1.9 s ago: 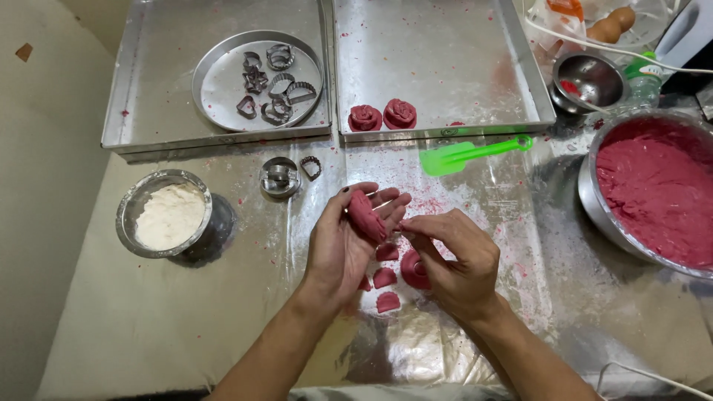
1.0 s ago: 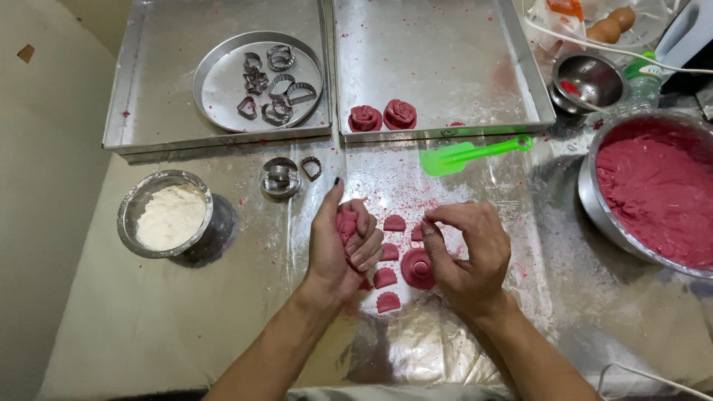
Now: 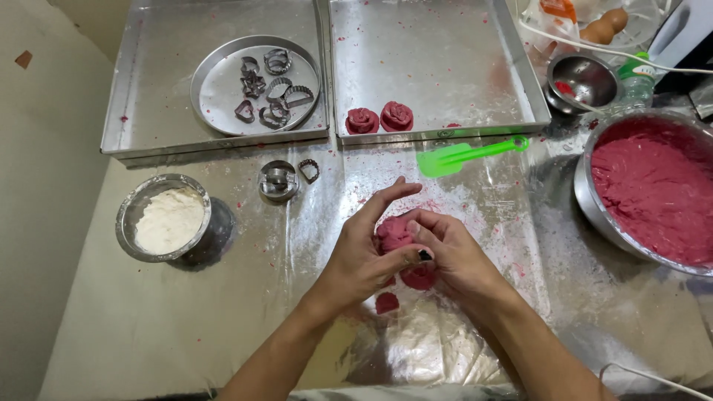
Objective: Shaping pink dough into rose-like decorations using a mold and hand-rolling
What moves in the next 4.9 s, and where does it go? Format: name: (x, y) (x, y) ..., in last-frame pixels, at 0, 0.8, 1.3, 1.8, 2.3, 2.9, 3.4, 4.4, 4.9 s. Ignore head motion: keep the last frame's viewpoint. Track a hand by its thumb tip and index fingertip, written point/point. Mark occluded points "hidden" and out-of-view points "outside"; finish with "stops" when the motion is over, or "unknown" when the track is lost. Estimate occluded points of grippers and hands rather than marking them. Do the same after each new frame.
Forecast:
pink dough lump: (393, 235) (388, 231) (398, 236) (410, 232) (415, 234) (410, 220) (413, 219) (404, 219) (410, 209)
left hand: (429, 252)/(417, 186) (409, 217)/(430, 190) (396, 210)/(391, 239) (412, 226)/(403, 241) (425, 255)/(400, 249) (418, 242)/(409, 251) (409, 244)/(411, 190) (391, 223)/(402, 210) (392, 227)/(406, 180)
right hand: (403, 221)/(393, 235) (374, 257)/(390, 248) (389, 244)/(405, 261) (421, 215)/(416, 254) (429, 207)/(422, 246) (410, 258)/(410, 184) (411, 233)/(411, 199) (392, 249)/(407, 244) (422, 207)/(399, 220)

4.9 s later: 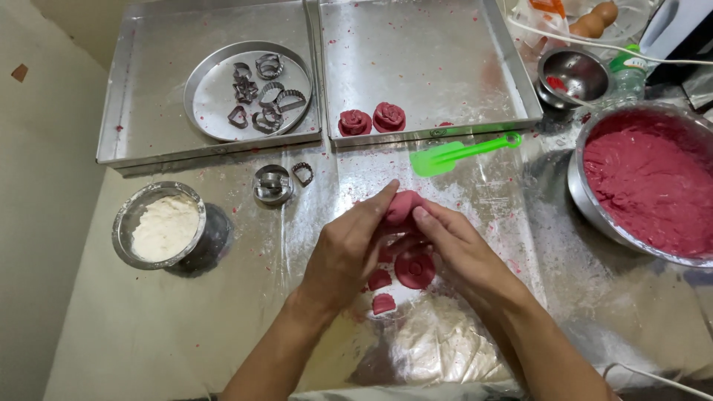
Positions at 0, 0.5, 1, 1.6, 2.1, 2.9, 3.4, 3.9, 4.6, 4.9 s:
pink dough lump: (402, 209) (422, 213) (410, 219) (407, 230) (406, 230) (404, 226) (399, 226) (455, 187) (462, 191) (462, 191)
left hand: (385, 228)/(397, 181) (408, 244)/(405, 176) (391, 228)/(404, 201) (399, 228)/(401, 240) (402, 226)/(402, 242) (397, 222)/(418, 201) (396, 238)/(400, 196) (355, 225)/(367, 206) (354, 247)/(358, 236) (358, 243)/(364, 229)
right hand: (414, 207)/(392, 220) (421, 209)/(407, 233) (427, 200)/(393, 227) (439, 194)/(408, 250) (419, 209)/(409, 204) (422, 207)/(429, 197) (396, 229)/(393, 203) (459, 183)/(460, 166) (399, 221)/(393, 207) (393, 228)/(388, 215)

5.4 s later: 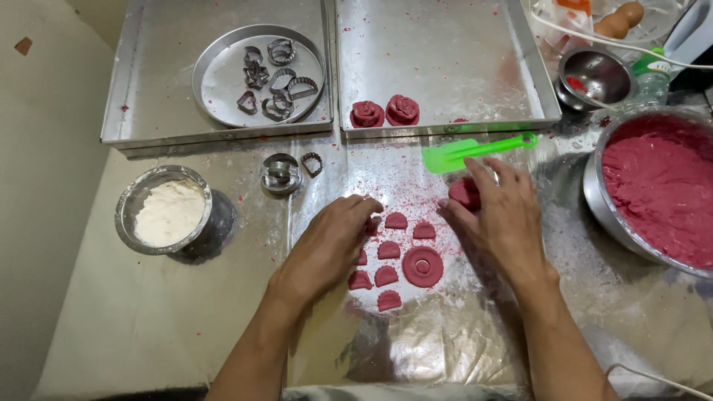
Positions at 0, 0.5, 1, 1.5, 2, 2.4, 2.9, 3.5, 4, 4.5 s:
pink dough lump: (466, 193) (513, 173) stops
pink half-round dough petal: (371, 227) (372, 228) (359, 208) (359, 209) (366, 214) (363, 214) (364, 215) (361, 215) hidden hidden
pink half-round dough petal: (396, 221) (396, 221) (396, 221) (393, 221) (392, 220) (392, 222) (377, 216) (372, 214) (378, 213) (379, 213)
left hand: (367, 234)/(376, 221) (369, 222)/(375, 212) (354, 205)/(365, 194) (354, 217)/(365, 202) (360, 214)/(370, 200) (360, 224)/(368, 206) (358, 223)/(366, 202) (364, 227)/(369, 204) (367, 222)/(368, 212) (370, 220)/(373, 211)
right hand: (446, 202)/(467, 160) (507, 168)/(513, 155) (402, 222)/(401, 207) (401, 228)/(399, 217) (396, 228)/(394, 212) (399, 228)/(397, 221) (385, 216)/(381, 211) (377, 214)/(377, 212) (418, 213)/(415, 207) (426, 238)/(427, 230)

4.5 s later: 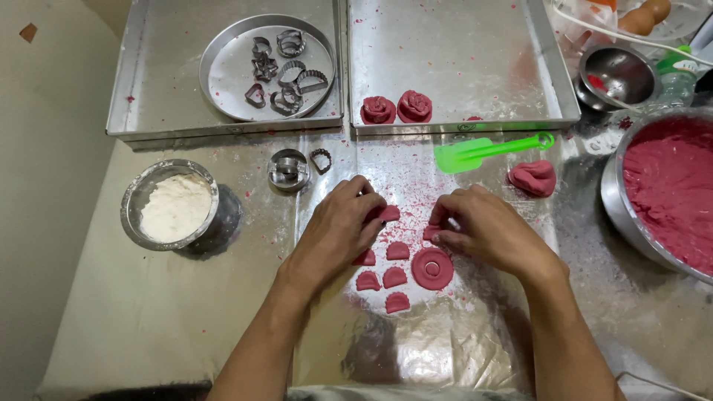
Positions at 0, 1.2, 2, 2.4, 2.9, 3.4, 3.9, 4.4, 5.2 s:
pink half-round dough petal: (431, 233) (404, 213) (399, 212) stops
pink half-round dough petal: (398, 251) (398, 251) (398, 251) (395, 252) (394, 253) (394, 253) (415, 213) stops
left hand: (379, 220)/(383, 210) (373, 213)/(384, 204) (385, 224)/(390, 224) (374, 216)/(377, 219) (365, 210)/(370, 214) (364, 211)/(371, 213) (378, 221)/(384, 219) (378, 218)/(381, 217) (359, 206)/(368, 203)
right hand: (437, 240)/(438, 232) (406, 218)/(403, 211) (410, 213)/(409, 203) (400, 253)/(399, 244) (400, 261)/(398, 248) (399, 259)/(401, 253) (422, 213)/(416, 208) (416, 213)/(411, 207) (373, 262)/(366, 251)

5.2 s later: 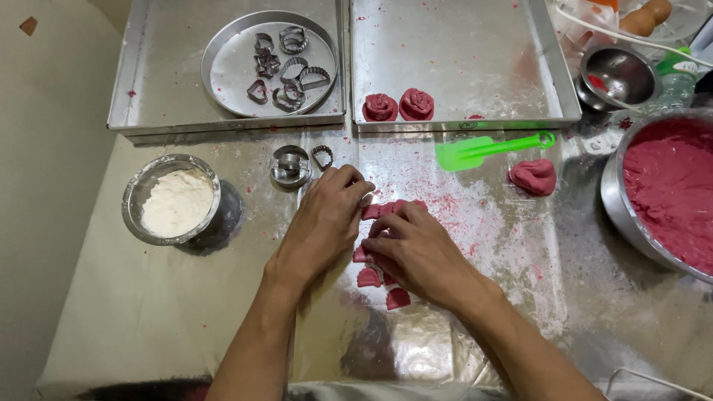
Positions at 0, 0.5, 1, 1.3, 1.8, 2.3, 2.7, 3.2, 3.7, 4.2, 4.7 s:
pink half-round dough petal: (361, 255) (361, 255) (360, 257) (364, 256) (431, 209) stops
pink half-round dough petal: (369, 277) (369, 277) (369, 277) (369, 277) (369, 277) (369, 277) (369, 277) (365, 278) (365, 281) (442, 208) (443, 208)
left hand: (362, 203)/(370, 200) (361, 205)/(370, 202) (359, 203)/(370, 198) (358, 203)/(369, 199) (391, 224)/(398, 218) (401, 227)/(405, 222) (379, 212)/(384, 206) (361, 200)/(370, 194) (363, 201)/(371, 191) (370, 204)/(379, 202) (414, 229)/(423, 220)
right hand: (375, 259)/(367, 248) (367, 263)/(368, 256) (369, 265)/(368, 254) (373, 257)/(370, 249) (437, 209)/(430, 205) (430, 210)/(429, 208) (430, 210)/(426, 193) (372, 291)/(371, 279) (370, 289)/(372, 279) (432, 220)/(426, 207) (446, 211)/(442, 205)

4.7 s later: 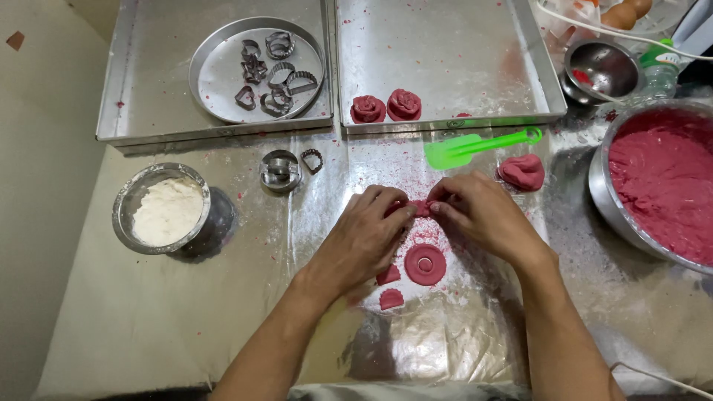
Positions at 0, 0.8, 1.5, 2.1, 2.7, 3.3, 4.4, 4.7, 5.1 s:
pink half-round dough petal: (389, 275) (389, 275) (385, 275) (386, 275) (425, 236) (447, 206) stops
left hand: (404, 229)/(413, 220) (409, 227)/(422, 207) (359, 203)/(374, 187) (363, 204)/(373, 187) (364, 205)/(375, 190) (362, 205)/(377, 190) (362, 203)/(374, 190) (357, 205)/(367, 187) (354, 203)/(365, 185)
right hand: (436, 209)/(432, 204) (433, 204)/(435, 196) (397, 283)/(389, 276) (392, 282)/(388, 271) (426, 236)/(420, 231) (450, 207)/(444, 198) (408, 268)/(399, 260) (403, 311)/(415, 304) (397, 308)/(393, 302)

